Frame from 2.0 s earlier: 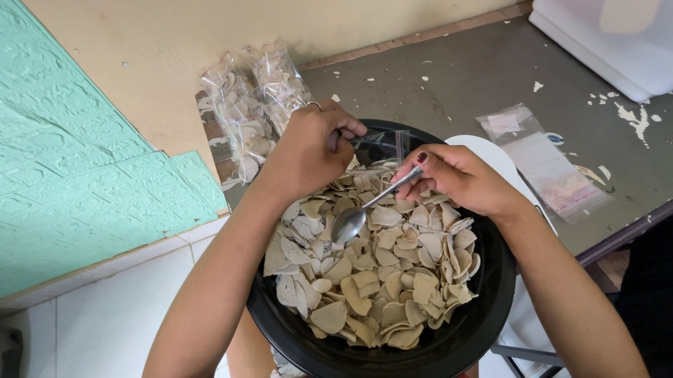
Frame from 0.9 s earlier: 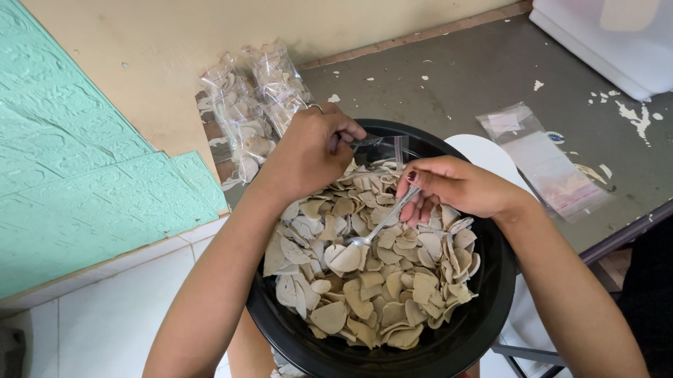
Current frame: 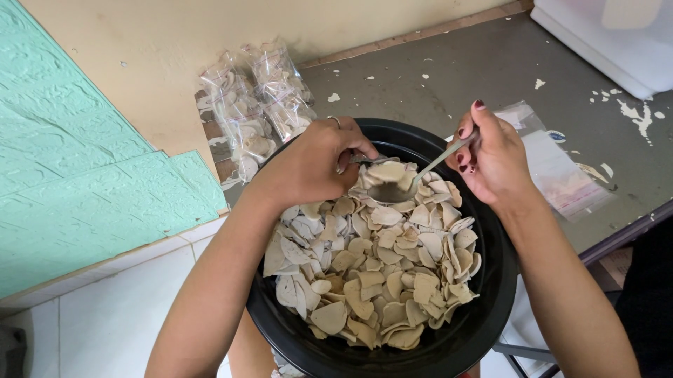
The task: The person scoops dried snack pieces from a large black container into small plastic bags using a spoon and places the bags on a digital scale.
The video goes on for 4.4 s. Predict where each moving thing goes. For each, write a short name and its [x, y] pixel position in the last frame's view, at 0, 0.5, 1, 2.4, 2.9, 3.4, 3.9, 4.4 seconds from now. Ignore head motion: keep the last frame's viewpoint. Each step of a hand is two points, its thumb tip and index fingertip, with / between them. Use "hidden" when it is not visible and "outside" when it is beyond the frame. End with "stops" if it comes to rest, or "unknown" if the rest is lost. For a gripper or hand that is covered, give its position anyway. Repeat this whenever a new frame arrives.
metal spoon: [423, 173] [435, 184] [402, 204] [419, 182] [407, 191] [409, 175] [401, 181] [402, 188]
small clear plastic bag: [381, 176] [376, 162] [366, 142] [371, 146] [373, 149] stops
left hand: [353, 172]/[375, 162] [345, 158]/[363, 145] [342, 139]/[353, 123] [342, 142]/[355, 128] [344, 143]/[358, 130] stops
right hand: [479, 105]/[464, 135] [485, 102]/[467, 140] [430, 137]/[424, 169] [459, 120]/[442, 147] [440, 131]/[427, 156] [454, 120]/[436, 142] [433, 145]/[424, 169] [438, 137]/[428, 163]

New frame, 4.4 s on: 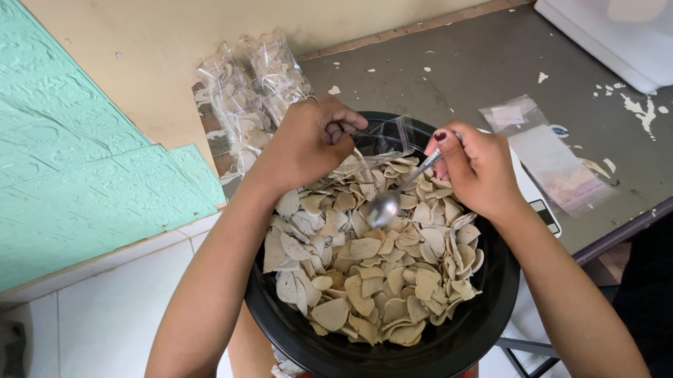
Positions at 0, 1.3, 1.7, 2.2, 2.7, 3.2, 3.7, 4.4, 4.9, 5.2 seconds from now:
metal spoon: [407, 183] [392, 202] [392, 209] [390, 220] [414, 196] [428, 148] [422, 135] [416, 183] [405, 190] [401, 207]
small clear plastic bag: [379, 147] [380, 149] [379, 150] [380, 151] [383, 166] [384, 176] [384, 178] [371, 147] [373, 151] [374, 152]
left hand: [348, 139]/[363, 129] [348, 141]/[362, 130] [348, 141]/[362, 131] [348, 142]/[363, 133] [356, 164]/[373, 148] [353, 173]/[373, 157] [353, 172]/[378, 167] [344, 137]/[362, 122] [344, 139]/[362, 126] [345, 141]/[362, 128]
right hand: [444, 131]/[433, 158] [423, 150]/[414, 173] [419, 155]/[413, 179] [420, 161]/[410, 186] [465, 119]/[449, 150] [499, 97]/[479, 118] [523, 97]/[488, 113] [467, 115]/[438, 148] [441, 132]/[426, 165] [426, 145]/[418, 178]

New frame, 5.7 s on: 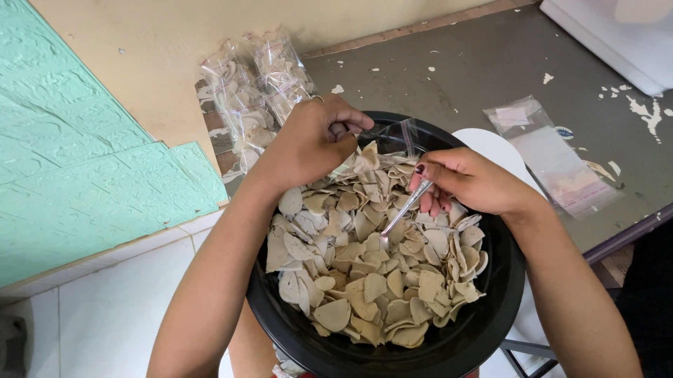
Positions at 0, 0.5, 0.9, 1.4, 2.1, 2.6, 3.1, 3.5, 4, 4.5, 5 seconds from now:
metal spoon: [394, 222] [393, 222] [423, 199] [424, 165] [451, 185] [430, 186] [420, 184] [411, 200] [420, 242] [414, 224] [391, 242]
small clear plastic bag: [379, 150] [379, 150] [385, 170] [387, 172] [376, 140] [367, 147] stops
left hand: [350, 138]/[367, 127] [350, 142]/[366, 131] [355, 158]/[377, 147] [357, 163]/[379, 151] [348, 131]/[369, 112] [344, 147]/[357, 130] [342, 147]/[368, 132] [341, 147]/[371, 137] [342, 145]/[361, 134] stops
right hand: [421, 167]/[412, 191] [425, 162]/[413, 185] [473, 110]/[449, 146] [486, 99]/[461, 130] [519, 96]/[479, 140] [493, 105]/[465, 142] [448, 125]/[438, 157] [441, 129]/[432, 164] [432, 173]/[430, 202] [431, 150]/[427, 187] [419, 185]/[410, 210]

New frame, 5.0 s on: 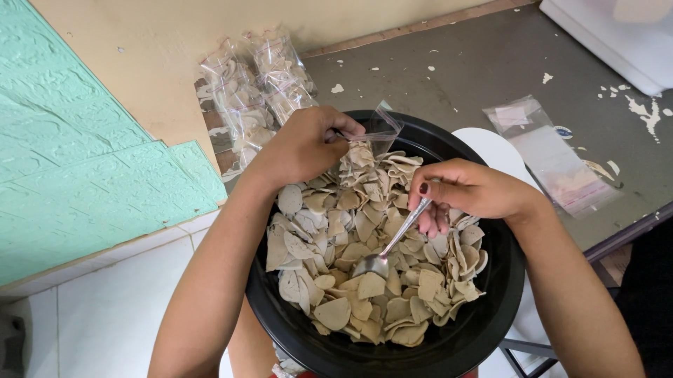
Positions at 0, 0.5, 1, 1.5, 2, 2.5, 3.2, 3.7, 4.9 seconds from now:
metal spoon: [392, 244] [392, 231] [422, 187] [435, 164] [454, 165] [424, 206] [396, 222] [390, 242] [372, 220]
small clear plastic bag: [367, 148] [372, 148] [380, 163] [384, 172] [382, 170] [373, 144] stops
left hand: [343, 144]/[360, 136] [347, 153]/[363, 139] [358, 172]/[377, 145] [359, 184]/[384, 154] [360, 182]/[387, 154] [349, 162]/[369, 127] stops
right hand: [420, 186]/[411, 211] [425, 169]/[411, 191] [491, 110]/[469, 141] [531, 96]/[490, 124] [547, 95]/[501, 130] [455, 136]/[455, 159] [419, 170]/[421, 201] [412, 194]/[417, 224] [411, 184]/[400, 204]

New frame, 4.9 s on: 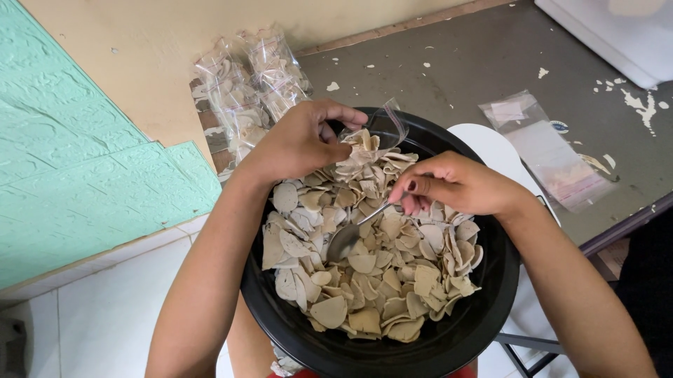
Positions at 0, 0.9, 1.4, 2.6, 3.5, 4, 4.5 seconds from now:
metal spoon: [368, 218] [367, 219] [385, 221] [388, 241] [377, 224] [381, 243] [396, 227]
right hand: [407, 182]/[396, 202] [400, 188]/[382, 203] [410, 175]/[399, 201] [411, 204]/[395, 228] [405, 187]/[388, 209] [406, 205]/[387, 227] [419, 170]/[404, 196]

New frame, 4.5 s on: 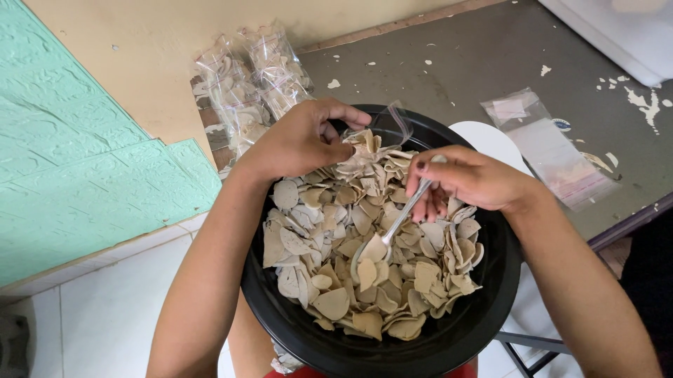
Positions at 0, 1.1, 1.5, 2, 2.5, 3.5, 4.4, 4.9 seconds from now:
metal spoon: [396, 225] [431, 162] [471, 156] [447, 157] [453, 148] [467, 130] [453, 130] [442, 138]
small clear plastic bag: [374, 144] [380, 169] [376, 147] [374, 143] [385, 150] [370, 122] [376, 145] [379, 144]
left hand: [347, 154]/[367, 123] [352, 178]/[384, 147] [353, 164]/[378, 127] [355, 154]/[366, 112] [374, 136]/[367, 82] [378, 174]/[368, 107] [369, 196]/[388, 120] [376, 198]/[392, 120]
right hand: [420, 168]/[405, 194] [518, 96]/[472, 131] [536, 83]/[508, 127] [502, 91]/[455, 109] [407, 124]/[397, 118] [442, 119]/[442, 113] [436, 128]/[423, 127] [414, 130]/[417, 143]

